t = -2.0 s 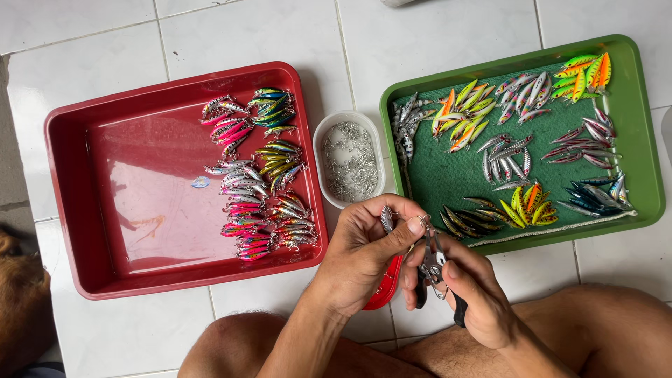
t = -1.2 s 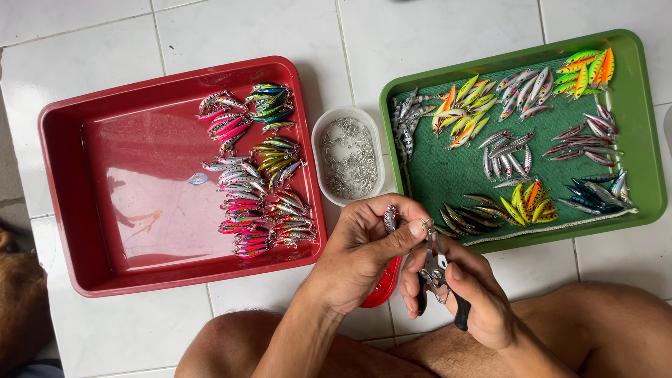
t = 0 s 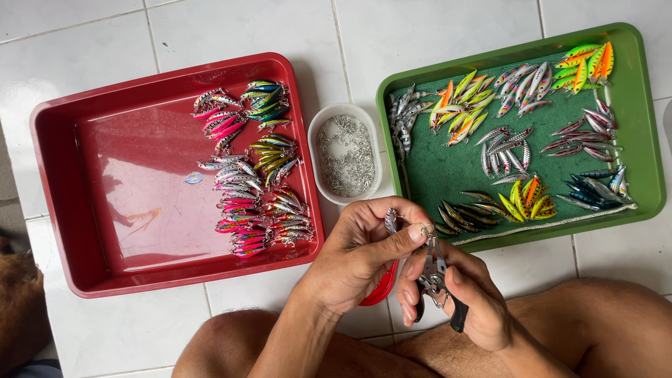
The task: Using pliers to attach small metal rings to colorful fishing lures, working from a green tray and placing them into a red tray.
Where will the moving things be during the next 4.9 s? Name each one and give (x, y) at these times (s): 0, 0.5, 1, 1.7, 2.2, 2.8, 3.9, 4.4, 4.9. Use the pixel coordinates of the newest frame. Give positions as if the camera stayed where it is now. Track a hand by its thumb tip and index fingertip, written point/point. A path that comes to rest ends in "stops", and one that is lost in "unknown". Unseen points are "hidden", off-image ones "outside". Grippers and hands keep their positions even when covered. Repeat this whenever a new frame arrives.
black-handled metal pliers: (434, 275) (448, 243) (454, 231) (425, 241) (425, 238) (429, 227) (421, 233) (434, 258) (422, 231)
pink and silver fishing lure: (391, 219) (386, 202) (407, 192) (407, 193) (406, 193) (410, 195) (404, 208) stops
small metal ring with hook: (427, 232) (436, 192) (450, 180) hidden hidden hidden hidden hidden hidden
left hand: (425, 235)/(429, 232) (394, 210)/(407, 191) (403, 202)/(410, 211) (413, 214)/(411, 200) (413, 211)/(411, 203) (406, 211)/(416, 198) (405, 224)/(409, 215) (404, 225)/(405, 216) (408, 222)/(399, 235)
right hand: (451, 274)/(413, 279) (459, 229)/(429, 240) (462, 217)/(435, 226) (427, 230)/(413, 248) (429, 230)/(417, 253) (433, 236)/(419, 227) (427, 245)/(423, 234) (435, 238)/(406, 260) (429, 244)/(424, 227)

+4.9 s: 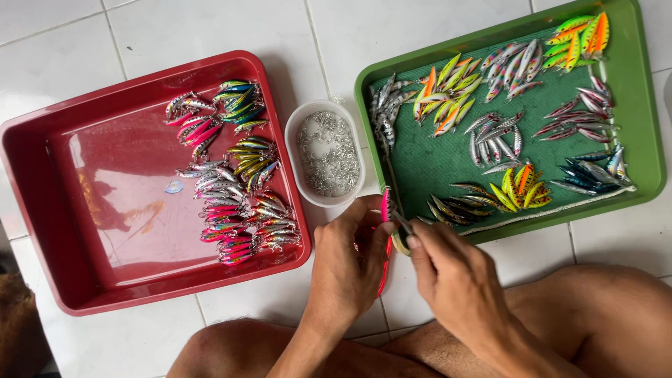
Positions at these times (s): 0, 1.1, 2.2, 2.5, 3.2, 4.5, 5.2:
black-handled metal pliers: (406, 229) (411, 250) (410, 249) (413, 262) (416, 259) (454, 201) (467, 176)
pink and silver fishing lure: (385, 205) (383, 202) (387, 203) (391, 211) (392, 214) (167, 99) hidden
left hand: (389, 222)/(380, 236) (384, 221)/(386, 222) (388, 222)/(396, 224) (391, 228)/(400, 226) (398, 236)/(402, 222) (158, 103)/(169, 85) (199, 110)/(182, 92)
right hand: (413, 242)/(408, 224) (411, 237)/(399, 258) (417, 240)/(404, 273) (420, 252)/(405, 288) (421, 252)/(403, 276) (458, 181)/(431, 192) (459, 193)/(458, 171)

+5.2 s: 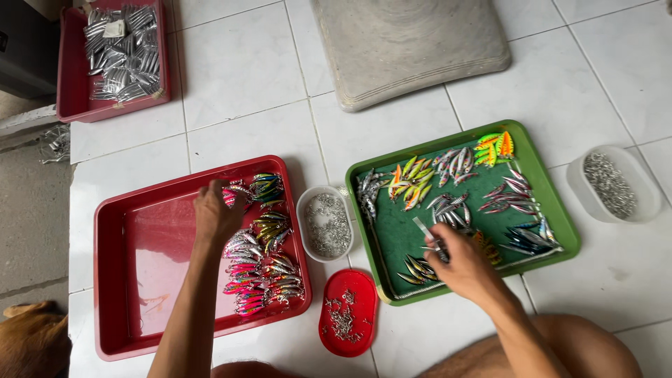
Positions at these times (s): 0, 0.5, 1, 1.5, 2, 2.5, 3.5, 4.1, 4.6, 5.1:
black-handled metal pliers: (434, 242) (411, 237) (376, 205) (415, 223) (406, 219) (388, 213) (399, 269) (400, 337) (398, 329) (402, 336)
silver black-striped fishing lure: hidden hidden hidden hidden hidden hidden (367, 253) (326, 255) (329, 274) (324, 306)
left hand: (239, 196)/(230, 184) (345, 274)/(337, 262) (384, 296)/(371, 281) (386, 298)/(374, 282) (388, 299)/(379, 283) (386, 301)/(378, 285) (362, 255)/(377, 260) (324, 257)/(324, 244) (335, 277)/(343, 265) (347, 316)/(353, 323)
right hand: (429, 254)/(427, 238) (397, 243)/(393, 236) (376, 214)/(366, 196) (409, 230)/(397, 212) (395, 225)/(387, 218) (382, 222)/(380, 210) (370, 270)/(381, 263) (403, 360)/(396, 327) (394, 361)/(384, 326) (411, 369)/(388, 329)

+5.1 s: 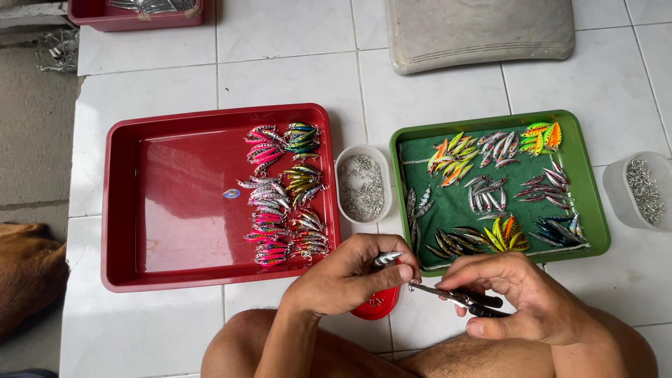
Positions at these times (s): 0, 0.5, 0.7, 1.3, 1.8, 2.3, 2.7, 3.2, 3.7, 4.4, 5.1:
black-handled metal pliers: (460, 298) (451, 275) (447, 270) (461, 245) (466, 248) (472, 267) (459, 276) (432, 266) (430, 273) (424, 272) (425, 276)
silver black-striped fishing lure: (386, 258) (375, 235) (376, 233) (396, 242) (402, 238) (407, 247) (405, 250) (383, 231) (386, 233) (388, 234) (393, 232)
small metal ring with hook: (410, 286) (405, 247) (405, 243) (430, 260) (432, 259) (438, 261) (437, 264) (415, 233) (416, 236) stops
left hand: (414, 270)/(415, 279) (401, 246)/(401, 250) (401, 240)/(405, 242) (430, 252)/(440, 236) (434, 253)/(443, 233) (438, 251)/(446, 255) (439, 262)/(442, 259) (413, 230)/(418, 230) (415, 233)/(423, 233) (418, 239)/(416, 241) (421, 237)/(423, 239)
right hand: (471, 330)/(442, 291) (444, 301)/(437, 264) (441, 298)/(437, 259) (435, 268)/(442, 246) (440, 268)/(447, 248) (447, 263)/(453, 255) (438, 265)/(448, 258) (441, 275)/(415, 270) (442, 269)/(409, 277) (434, 272)/(406, 277) (435, 277)/(404, 279)

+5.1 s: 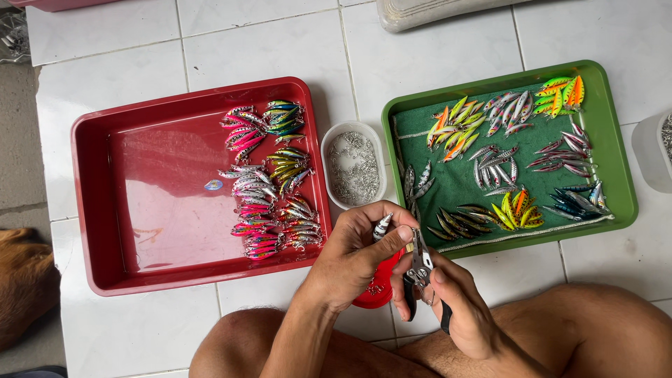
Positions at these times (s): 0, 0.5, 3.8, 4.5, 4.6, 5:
left hand: (415, 231)/(417, 232) (412, 227)/(421, 224) (397, 238)/(388, 243) (396, 239)/(395, 241) stops
right hand: (433, 272)/(400, 274) (437, 269)/(406, 279) (418, 266)/(423, 271) (429, 256)/(420, 289) (423, 257)/(419, 284) (426, 255)/(415, 287)

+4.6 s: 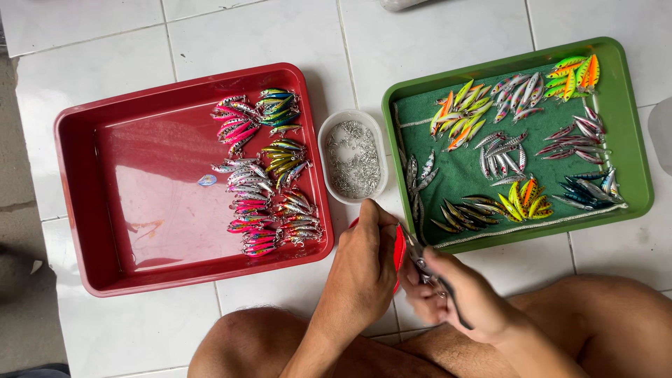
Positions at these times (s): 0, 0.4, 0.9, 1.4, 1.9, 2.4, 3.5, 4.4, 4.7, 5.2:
black-handled metal pliers: (425, 267) (426, 265) (427, 264) (421, 242) (411, 274) (403, 266) (470, 304) (468, 249) (469, 253) (496, 260)
silver black-striped fishing lure: hidden hidden hidden hidden (365, 210) hidden (409, 274) (400, 251) (407, 253) (402, 245)
small metal ring with hook: hidden hidden hidden hidden hidden hidden (411, 306) (432, 285) (437, 283) (439, 263)
left hand: (395, 235)/(394, 235) (396, 232)/(396, 237) (395, 230)/(398, 238) (382, 222)/(381, 217) (361, 233)/(371, 197) (358, 233)/(360, 194) (413, 294)/(443, 263) (435, 272)/(429, 211) (440, 272)/(440, 217) (440, 264)/(433, 212)
right hand: (425, 252)/(420, 279) (428, 249)/(416, 282) (428, 249)/(416, 278) (426, 259)/(413, 250) (406, 281)/(414, 261) (398, 269)/(406, 256) (454, 323)/(446, 311) (437, 284)/(448, 255) (438, 285)/(448, 263) (444, 271)/(478, 256)

